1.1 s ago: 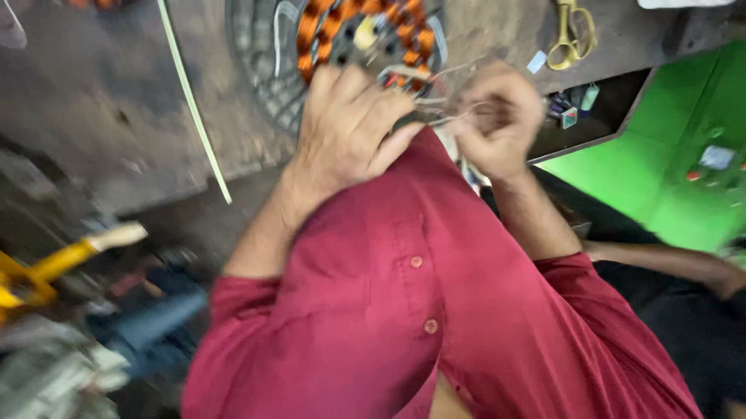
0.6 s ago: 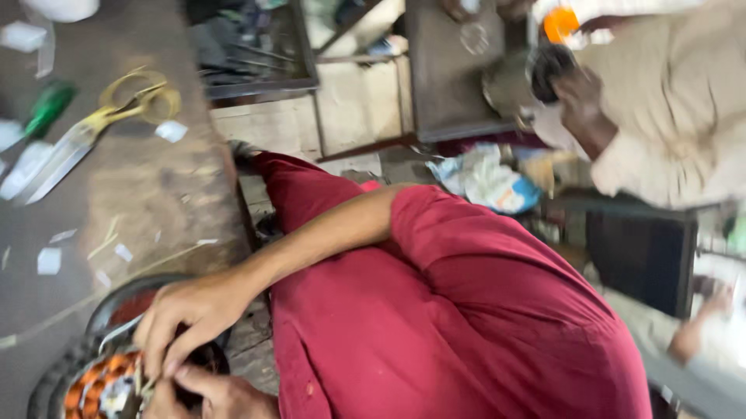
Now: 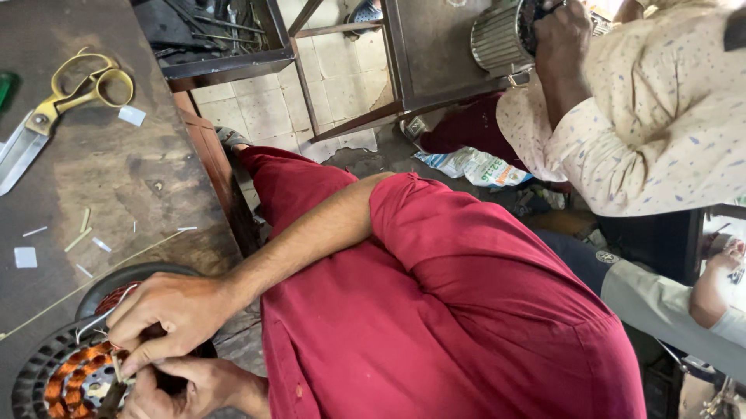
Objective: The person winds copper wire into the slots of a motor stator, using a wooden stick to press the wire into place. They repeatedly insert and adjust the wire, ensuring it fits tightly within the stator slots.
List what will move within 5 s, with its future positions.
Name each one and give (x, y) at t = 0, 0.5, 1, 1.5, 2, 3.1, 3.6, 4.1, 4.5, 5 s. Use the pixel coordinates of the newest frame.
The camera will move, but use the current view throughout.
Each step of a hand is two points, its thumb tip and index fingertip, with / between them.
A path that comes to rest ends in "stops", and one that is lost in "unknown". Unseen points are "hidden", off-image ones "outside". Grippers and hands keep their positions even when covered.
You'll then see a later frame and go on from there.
copper-wound motor stator: (93, 386) (130, 310) (114, 349) (121, 348) (100, 364) (93, 372) (91, 372) (95, 376) stops
thin copper lead wire: hidden hidden (190, 325) (194, 307) (184, 325) (178, 333) (177, 328) (188, 324) (185, 329) (205, 334)
left hand: (150, 355)/(139, 351) (179, 360)/(91, 381) (196, 341)/(172, 338) (200, 333)/(182, 336) (170, 337)/(158, 329) (177, 343)/(165, 339) (173, 338)/(162, 337) (178, 335)/(164, 335) (179, 343)/(169, 333) (183, 344)/(172, 335)
right hand: (127, 383)/(148, 348) (212, 281)/(147, 227) (207, 302)/(187, 299) (201, 276)/(204, 273) (201, 316)/(193, 316) (194, 316)/(191, 314) (191, 305)/(192, 303) (180, 295)/(187, 290) (183, 338)/(186, 338) (193, 299)/(197, 299)

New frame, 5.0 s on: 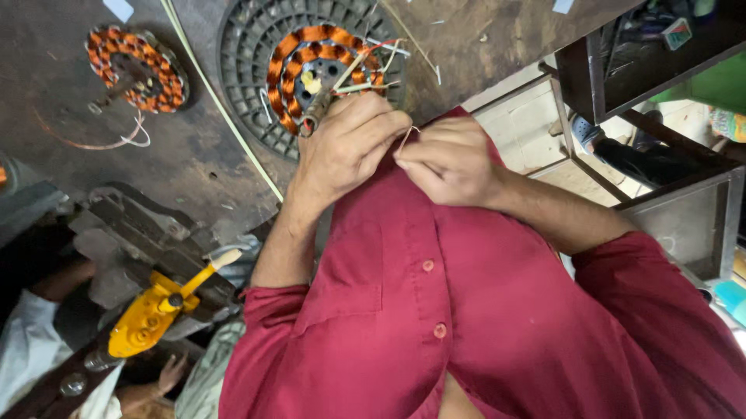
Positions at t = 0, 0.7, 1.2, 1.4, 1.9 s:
thin copper lead wire: (408, 134) (417, 142) (424, 130) (429, 133) (422, 124)
left hand: (394, 125)/(401, 110) (394, 141)/(400, 130) (394, 152)/(398, 141) (391, 155)/(397, 142) (395, 159)/(403, 145)
right hand: (421, 94)/(422, 97) (426, 141)/(434, 150) (426, 127)/(428, 124) (441, 129)/(447, 134) (436, 135)/(438, 138)

